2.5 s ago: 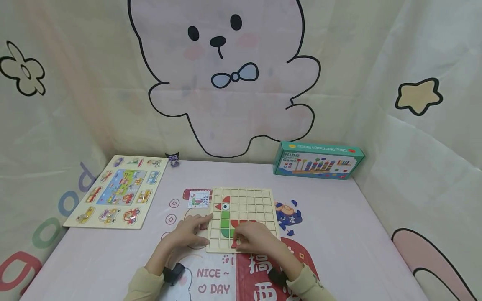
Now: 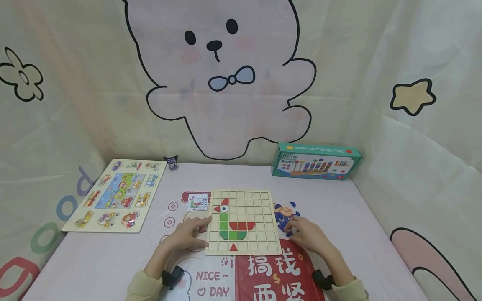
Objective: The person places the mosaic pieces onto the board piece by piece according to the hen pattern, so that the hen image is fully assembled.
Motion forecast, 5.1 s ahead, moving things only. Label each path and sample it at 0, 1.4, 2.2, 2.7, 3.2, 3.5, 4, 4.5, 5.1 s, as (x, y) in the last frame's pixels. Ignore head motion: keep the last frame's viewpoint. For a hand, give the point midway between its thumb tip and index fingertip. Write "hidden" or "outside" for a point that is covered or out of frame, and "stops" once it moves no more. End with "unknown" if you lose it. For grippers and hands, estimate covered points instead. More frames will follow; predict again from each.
blue mosaic piece: (288, 233) (277, 225) (260, 220) (254, 218) stops
right hand: (290, 237) (282, 230) (263, 223) (256, 221) (253, 220) (254, 220) (256, 218) (268, 220) (282, 226)

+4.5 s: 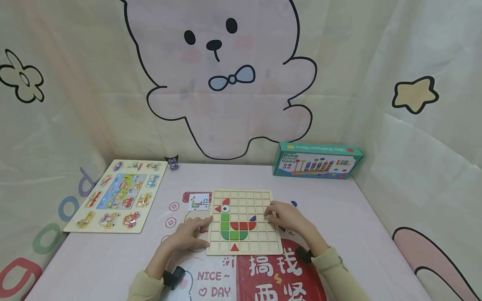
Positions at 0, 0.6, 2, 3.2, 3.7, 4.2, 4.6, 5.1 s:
blue mosaic piece: hidden hidden (290, 221) (265, 212) (262, 210) stops
right hand: (269, 219) (283, 226) (290, 228) (267, 215) (263, 212) (263, 212) (265, 213) (271, 214)

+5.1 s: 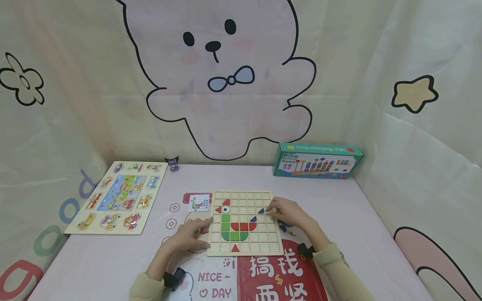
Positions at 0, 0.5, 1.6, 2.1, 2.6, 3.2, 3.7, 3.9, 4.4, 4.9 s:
blue mosaic piece: (283, 228) (283, 228) (285, 229) (285, 229) (279, 222) (269, 217) (264, 218) stops
right hand: (272, 215) (281, 225) (289, 232) (288, 232) (282, 225) (272, 220) (266, 221) stops

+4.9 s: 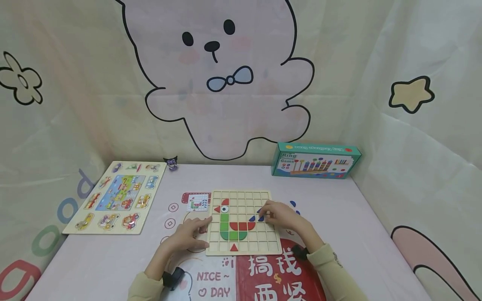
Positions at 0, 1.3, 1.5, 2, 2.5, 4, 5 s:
blue mosaic piece: hidden (281, 216) (281, 216) (283, 217) (285, 218) (264, 225) (262, 227)
right hand: (266, 220) (283, 218) (283, 218) (286, 220) (287, 222) (266, 228) (266, 229)

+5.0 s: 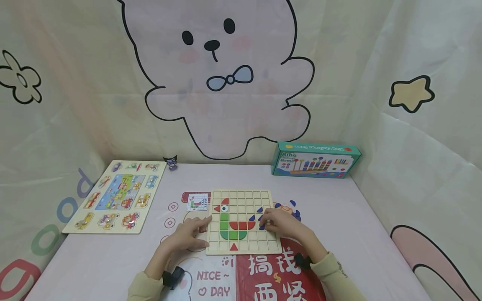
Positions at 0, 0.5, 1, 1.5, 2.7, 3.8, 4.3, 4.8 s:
blue mosaic piece: hidden hidden hidden hidden (283, 218) (285, 217) (274, 211) (270, 210)
right hand: (266, 229) (270, 227) (278, 224) (280, 221) (282, 224) (284, 223) (277, 216) (272, 211)

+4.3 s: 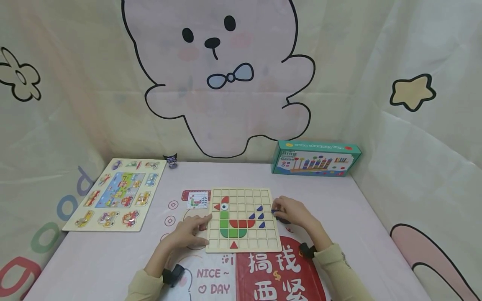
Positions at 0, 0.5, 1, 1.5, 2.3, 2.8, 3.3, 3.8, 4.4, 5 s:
blue mosaic piece: hidden hidden hidden hidden (278, 203) (277, 204) (279, 204) (278, 208) (271, 212) (267, 215)

